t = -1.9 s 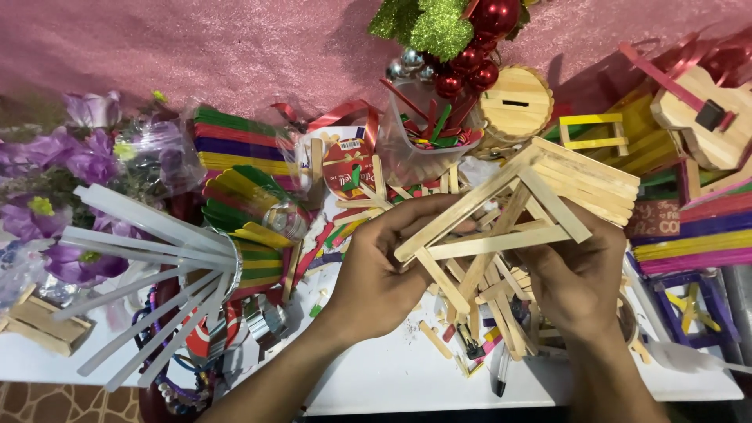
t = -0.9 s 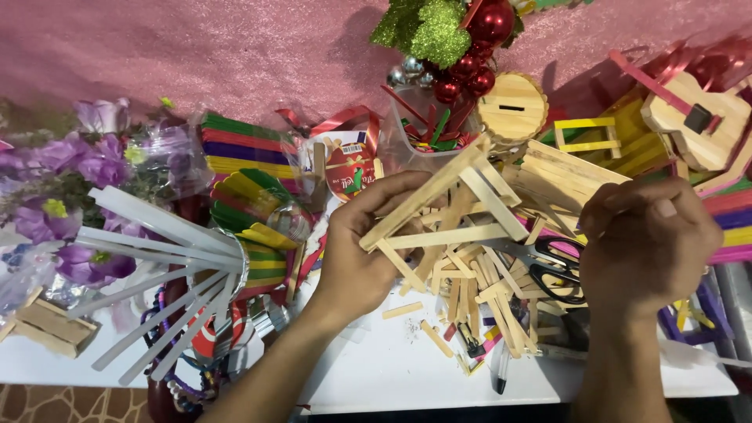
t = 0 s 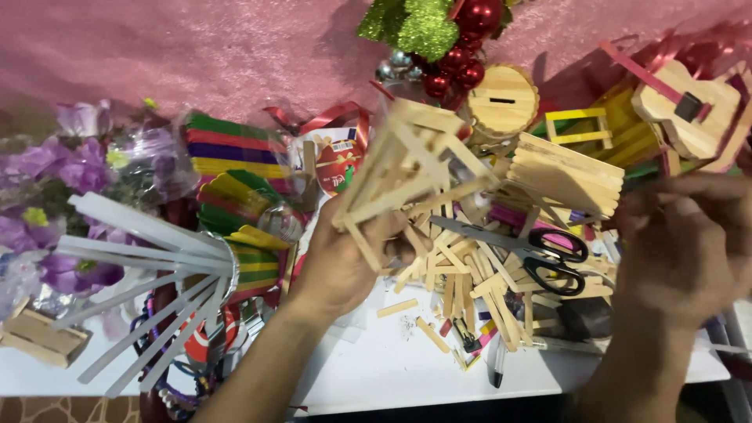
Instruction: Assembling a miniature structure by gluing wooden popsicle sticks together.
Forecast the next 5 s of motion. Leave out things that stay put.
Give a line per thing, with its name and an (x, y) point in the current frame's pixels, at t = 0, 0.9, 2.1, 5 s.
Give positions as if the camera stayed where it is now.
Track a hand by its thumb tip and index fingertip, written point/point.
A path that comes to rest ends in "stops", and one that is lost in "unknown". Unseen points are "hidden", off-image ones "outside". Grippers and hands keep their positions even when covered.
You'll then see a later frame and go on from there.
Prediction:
miniature popsicle-stick bench with diagonal braces: (409, 182) (474, 251) (492, 274) (499, 281)
left hand: (406, 212)/(418, 187) (456, 261)/(458, 209) (466, 294)/(475, 232) (464, 287)/(479, 238)
right hand: (667, 205)/(661, 193) (655, 286)/(666, 274) (672, 327)/(672, 307) unknown

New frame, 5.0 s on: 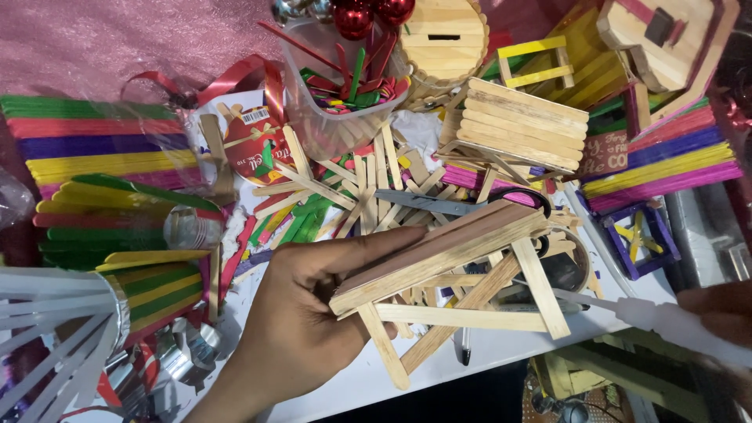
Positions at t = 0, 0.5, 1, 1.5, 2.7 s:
miniature popsicle-stick bench with diagonal braces: (449, 288) (449, 290) (443, 288) (427, 267) (438, 286)
small white glue bottle with long nozzle: hidden hidden (706, 288) (659, 248) (698, 298)
left hand: (407, 301)/(420, 234) (406, 302)/(422, 235) (396, 298)/(416, 231) (388, 281)/(401, 218) (402, 318)/(411, 230)

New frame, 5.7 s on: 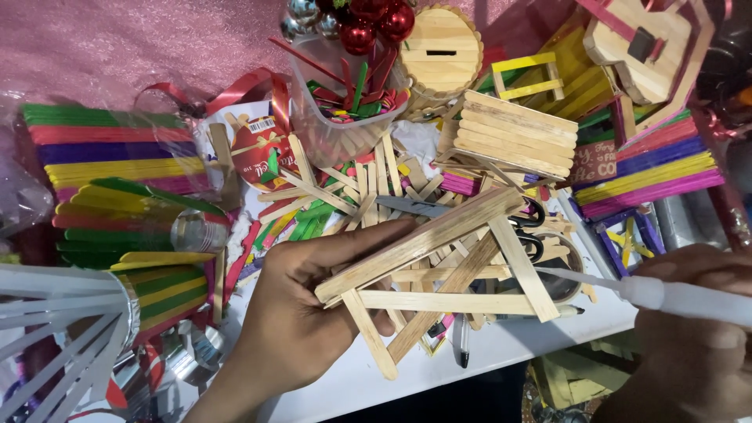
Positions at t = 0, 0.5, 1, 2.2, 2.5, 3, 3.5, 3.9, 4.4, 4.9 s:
miniature popsicle-stick bench with diagonal braces: (432, 276) (432, 277) (431, 273) (435, 267) (446, 276) (450, 278) (452, 281) (455, 282) (446, 269) (458, 272)
small white glue bottle with long nozzle: (684, 301) (685, 311) (717, 295) (551, 247) (528, 235) (537, 231) (541, 228) (542, 227) (509, 243) (460, 185)
left hand: (390, 307)/(407, 223) (389, 304)/(409, 222) (388, 305)/(405, 219) (408, 286)/(419, 223) (424, 292)/(432, 226) (428, 303)/(426, 228) (428, 306)/(430, 230) (426, 314)/(429, 233) (411, 300)/(418, 221) (422, 295)/(418, 220)
right hand: (692, 265)/(730, 256) (683, 274)/(686, 281) outside/(738, 294) (509, 281)/(545, 234) (493, 272)/(521, 231) (500, 275)/(523, 241) (513, 276)/(523, 244) (514, 279)/(523, 244) (491, 303)/(504, 227) (453, 270)/(456, 255)

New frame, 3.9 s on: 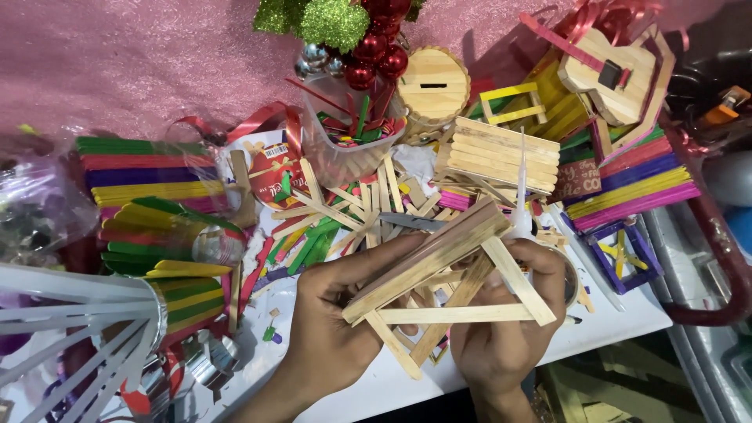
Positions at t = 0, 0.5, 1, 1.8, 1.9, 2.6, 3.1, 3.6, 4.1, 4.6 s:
miniature popsicle-stick bench with diagonal braces: (444, 282) (435, 270) (448, 273) (461, 275) (459, 282) (468, 287) (503, 301) (504, 316) (467, 316) (371, 242)
small white glue bottle with long nozzle: (521, 231) (490, 246) (449, 198) (551, 213) (539, 207) (522, 215) (505, 198) (470, 197) (426, 210) (551, 116)
left hand: (418, 308)/(419, 238) (405, 298)/(409, 227) (413, 291)/(409, 226) (413, 296)/(412, 240) (411, 293)/(422, 248) (405, 299)/(434, 253) (423, 371)/(456, 265) (420, 311)/(448, 274) (434, 340)/(458, 290) (359, 278)/(373, 233)
right hand: (497, 278)/(506, 248) (475, 298)/(488, 233) (445, 274)/(448, 262) (546, 264)/(550, 198) (521, 268)/(532, 188) (496, 263)/(508, 225) (511, 254)/(498, 220) (485, 262)/(465, 231) (435, 258)/(407, 239) (562, 151)/(557, 153)

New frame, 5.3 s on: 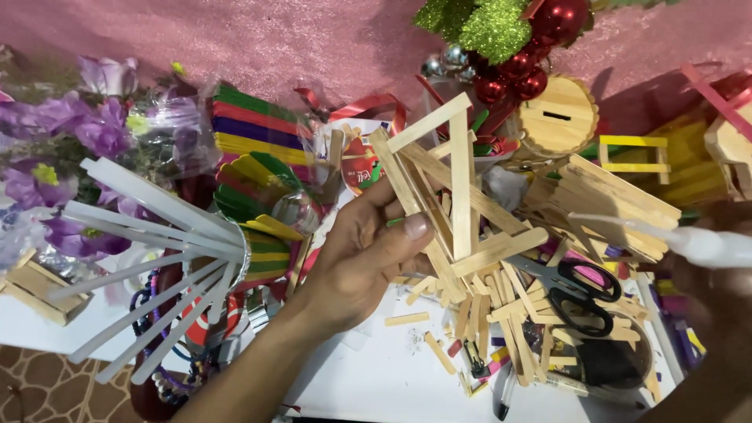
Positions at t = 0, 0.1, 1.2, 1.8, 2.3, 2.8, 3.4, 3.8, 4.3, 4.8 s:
miniature popsicle-stick bench with diagonal braces: (449, 200) (450, 197) (475, 202) (481, 204) (479, 205) (477, 208) (482, 228) (508, 254) (523, 268) (518, 268)
small white glue bottle with long nozzle: (711, 248) (693, 259) (673, 287) (673, 290) (673, 290) (703, 261) (632, 196) (580, 221) (567, 237) (561, 240)
left hand: (423, 229)/(442, 181) (424, 227)/(443, 181) (452, 229)/(448, 213) (452, 229)/(457, 209) (453, 230)/(454, 212) (452, 231)/(458, 210) (452, 249)/(459, 225) (477, 277)/(484, 228) (505, 310)/(493, 236) (498, 302)/(488, 237)
right hand: (686, 252)/(677, 241) (694, 255)/(680, 253) (713, 228)/(751, 238) (695, 234)/(736, 239) (693, 232)/(748, 238) (737, 261)/(747, 218) (631, 221)/(628, 176) (571, 241)/(554, 212) (504, 280)/(526, 253) (497, 282)/(524, 248)

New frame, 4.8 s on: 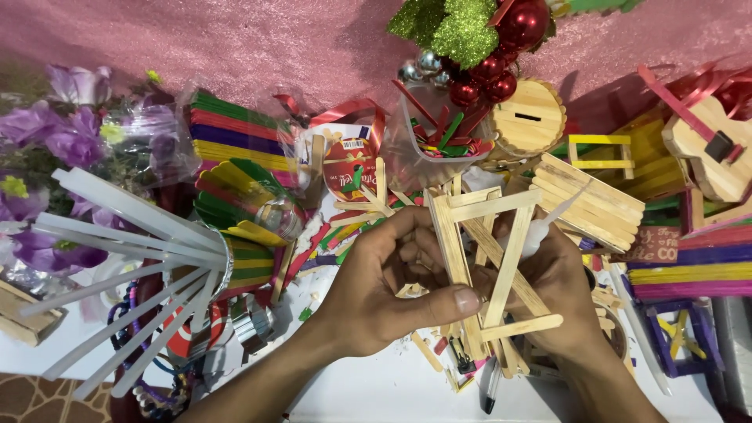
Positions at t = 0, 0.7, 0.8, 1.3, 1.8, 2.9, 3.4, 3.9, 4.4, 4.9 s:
miniature popsicle-stick bench with diagonal braces: (491, 267) (486, 259) (483, 257) (463, 242) (468, 235) (471, 248) (463, 231) (448, 208) (440, 199) (417, 178)
small white glue bottle with long nozzle: (531, 239) (536, 228) (543, 225) (627, 199) outside (673, 386) stops
black piece of sandpaper: (586, 349) (586, 349) (586, 349) (586, 349) (586, 349) (586, 349) (586, 349) (586, 349) (516, 325) (468, 237)
left hand: (470, 300)/(460, 238) (466, 291)/(461, 227) (461, 280)/(461, 226) (448, 260)/(437, 187) (442, 234)/(450, 199) (447, 241)/(460, 210) (435, 228)/(447, 193) (418, 207)/(429, 177) (402, 200)/(421, 166) (375, 189)/(397, 160)
right hand: (473, 281)/(498, 248) (517, 255)/(498, 231) (558, 239)/(521, 220) (621, 226)/(621, 192) outside (653, 386)/(676, 392) (662, 390)/(703, 387) (639, 420)/(645, 416) (526, 326)/(523, 315) (441, 259)/(432, 245)

